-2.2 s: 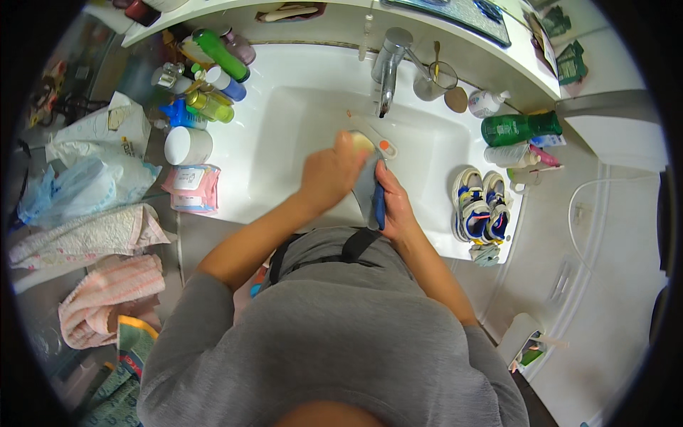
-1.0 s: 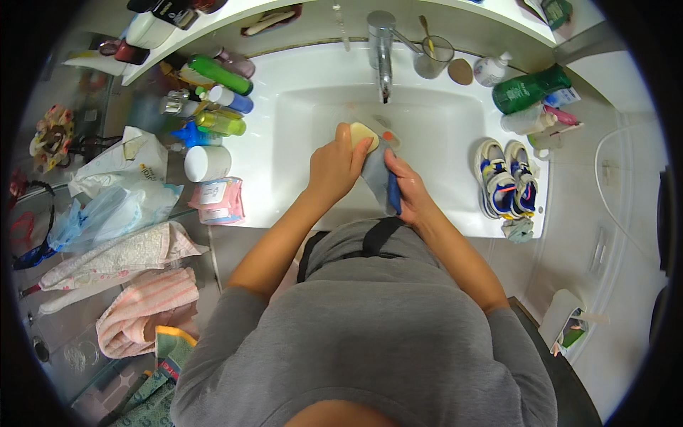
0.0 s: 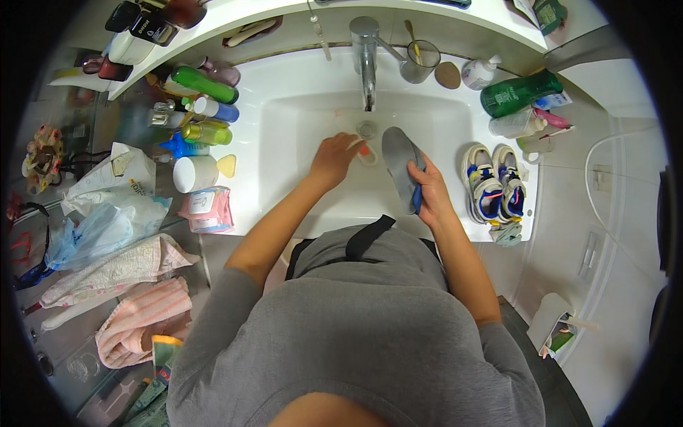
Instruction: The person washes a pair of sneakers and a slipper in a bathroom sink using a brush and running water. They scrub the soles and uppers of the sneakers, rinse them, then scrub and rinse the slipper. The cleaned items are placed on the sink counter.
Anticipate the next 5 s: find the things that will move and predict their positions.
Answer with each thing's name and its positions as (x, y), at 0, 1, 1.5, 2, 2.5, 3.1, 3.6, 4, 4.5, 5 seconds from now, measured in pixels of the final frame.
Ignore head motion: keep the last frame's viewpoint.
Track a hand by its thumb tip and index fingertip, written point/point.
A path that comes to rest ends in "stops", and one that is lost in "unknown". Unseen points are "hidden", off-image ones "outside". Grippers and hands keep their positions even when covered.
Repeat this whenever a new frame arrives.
gray and blue insole: (403, 168) (396, 181) (386, 181) (380, 188) (382, 196) (384, 202) (388, 200) (388, 172) (390, 187) (394, 164)
white scrub brush with orange dot: (361, 148) (362, 169) (340, 161) (315, 156) (329, 182) (332, 176) (334, 178) (308, 153) (354, 169) (328, 162)
left hand: (349, 156)/(358, 146) (384, 166)/(381, 138) (382, 163)/(377, 136) (359, 150)/(353, 124) (374, 181)/(371, 149) (371, 177)/(370, 147) (365, 174)/(362, 144) (336, 153)/(327, 135) (371, 173)/(370, 144) (341, 171)/(331, 152)
right hand: (410, 162)/(406, 146) (392, 177)/(386, 156) (384, 179)/(377, 157) (381, 190)/(374, 163) (375, 183)/(370, 165) (373, 183)/(368, 168) (376, 186)/(369, 168) (386, 171)/(381, 153) (390, 185)/(381, 162) (394, 162)/(398, 157)

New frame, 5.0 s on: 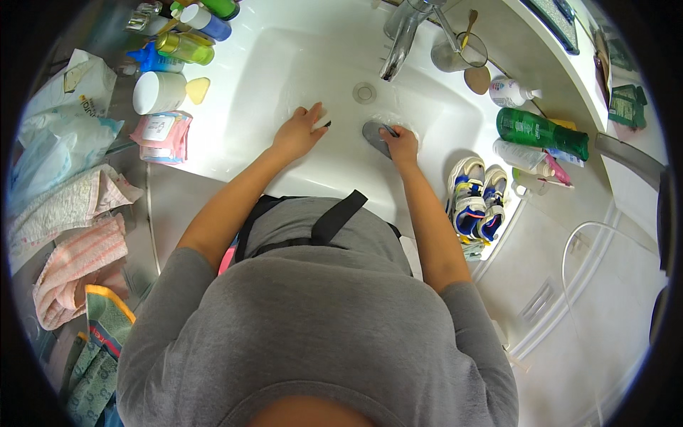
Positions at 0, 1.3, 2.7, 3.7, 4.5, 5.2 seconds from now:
gray and blue insole: (379, 137) (370, 146) (362, 140) (368, 135) (342, 120) (327, 121)
white scrub brush with orange dot: (318, 120) (356, 128) (342, 114) (303, 104) (320, 100) (336, 97)
left hand: (322, 127)/(317, 103) (359, 137)/(374, 114) (351, 128)/(358, 108) (307, 115)/(311, 88) (336, 81)/(352, 78) (314, 74)/(316, 89)
right hand: (380, 135)/(385, 131) (374, 153)/(380, 151) (370, 152)/(374, 150) (377, 152)/(376, 147) (346, 142)/(334, 135) (324, 128)/(335, 136)

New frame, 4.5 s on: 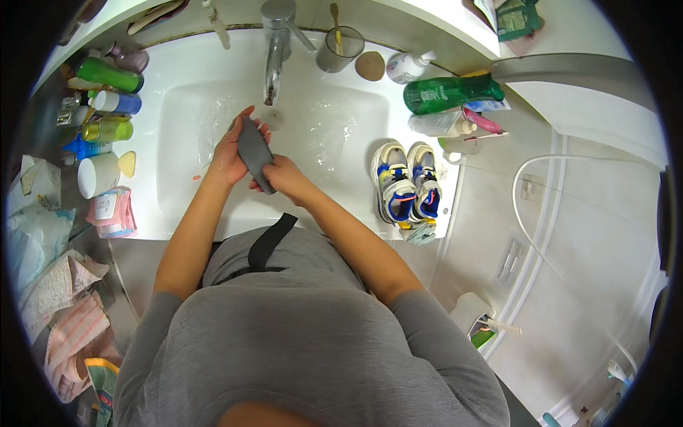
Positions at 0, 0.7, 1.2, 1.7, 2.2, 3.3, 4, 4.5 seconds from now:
gray and blue insole: (255, 153) (238, 159) (239, 161) (235, 141) (217, 143) (237, 168) (240, 167) (314, 147)
white and blue sneaker: (393, 183) (393, 183) (393, 183) (393, 183) (393, 183) (393, 183) (393, 183) (299, 146)
white and blue sneaker: (424, 180) (424, 180) (424, 180) (424, 180) (424, 180) (431, 174) (438, 180) (412, 170)
left hand: (239, 119)/(254, 110) (217, 119)/(220, 133) (217, 125)/(223, 135) (238, 131)/(265, 132) (226, 141)/(226, 150) (248, 174)/(247, 179) (250, 173)/(255, 174) (316, 152)/(308, 141)
right hand: (264, 171)/(253, 169) (236, 166)/(250, 170) (239, 165)/(253, 171) (239, 161)/(237, 177) (374, 206)/(387, 191) (446, 187)/(436, 191) (456, 186)/(450, 189) (431, 183)/(431, 184)

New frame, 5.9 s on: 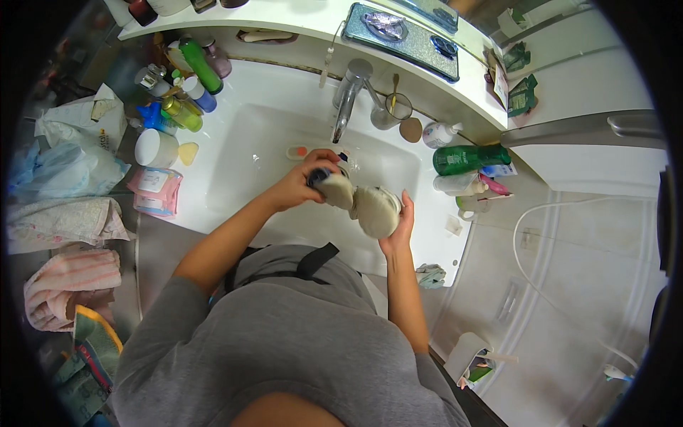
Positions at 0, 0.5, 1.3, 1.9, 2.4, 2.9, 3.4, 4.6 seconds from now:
gray and blue insole: (317, 179) (328, 208) (309, 209) (318, 215) (327, 220) (301, 195) (303, 189) (277, 154)
white and blue sneaker: (377, 210) (363, 212) (399, 211) (367, 218) (366, 212) (367, 195) (367, 175) (387, 188)
left hand: (319, 202)/(338, 176) (334, 217)/(345, 210) (321, 216)/(331, 206) (338, 238)/(347, 216) (342, 226)/(347, 206) (322, 202)/(332, 186) (323, 186)/(334, 176) (295, 134)/(288, 158)
right hand: (407, 194)/(388, 191) (382, 201)/(356, 195) (390, 225)/(426, 190) (354, 240)/(396, 185) (363, 234)/(368, 206) (361, 216)/(366, 195) (368, 196)/(370, 190) (389, 206)/(355, 186)

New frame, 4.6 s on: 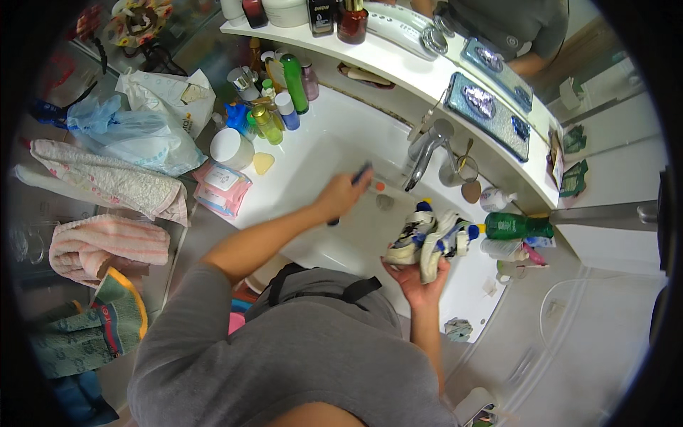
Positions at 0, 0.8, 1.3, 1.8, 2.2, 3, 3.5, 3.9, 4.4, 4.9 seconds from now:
gray and blue insole: (352, 189) (306, 209) (307, 216) (322, 206) (318, 212) (302, 229) (288, 185) (296, 185) (304, 185) (334, 128)
white and blue sneaker: (411, 235) (422, 245) (416, 246) (414, 245) (412, 244) (413, 251) (406, 245) (406, 244) (407, 251) (416, 232)
white and blue sneaker: (445, 242) (452, 257) (448, 254) (446, 253) (446, 252) (442, 261) (435, 256) (435, 254) (437, 254) (445, 233)
left hand: (374, 174)/(361, 194) (312, 212)/(318, 203) (315, 192)/(313, 202) (320, 168)/(325, 189) (308, 170)/(313, 188) (310, 242)/(311, 225) (298, 161)/(301, 173) (296, 143)/(290, 171) (314, 180)/(301, 171) (330, 126)/(329, 124)
right hand: (443, 258)/(414, 234) (447, 267)/(424, 247) (447, 264)/(421, 245) (447, 260)/(421, 242) (445, 259)/(420, 243) (440, 267)/(416, 251) (433, 261)/(410, 245) (433, 258)/(411, 242) (440, 256)/(419, 241) (446, 236)/(425, 223)

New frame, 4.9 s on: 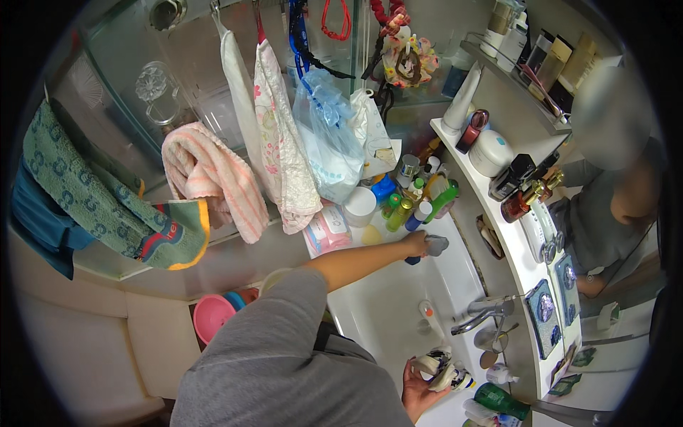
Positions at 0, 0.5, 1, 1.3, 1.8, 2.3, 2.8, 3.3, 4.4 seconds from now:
gray and blue insole: (429, 247) (442, 246) (439, 240) (441, 236) (434, 233) stops
white and blue sneaker: (432, 363) (426, 372) (427, 357) (422, 355) (410, 336) (400, 327) (406, 322) (393, 337) (427, 330)
white and blue sneaker: (451, 376) (446, 384) (449, 372) (445, 372) (432, 351) (421, 348) (432, 360) (423, 371) (457, 362)
left hand: (428, 244)/(428, 241) (438, 239)/(439, 235) (435, 233)/(439, 232) (427, 247)/(437, 244) (417, 318)/(420, 322) (417, 309)/(423, 325) (410, 298)/(425, 315) (396, 304)/(418, 328) (429, 337)/(446, 294)
right hand: (452, 379)/(443, 360) (449, 385)/(438, 368) (446, 376)/(431, 357) (441, 376)/(426, 356) (417, 365)/(413, 345) (404, 368)/(417, 347) (418, 375)/(439, 355) (424, 388)/(440, 365) (430, 390)/(475, 364)

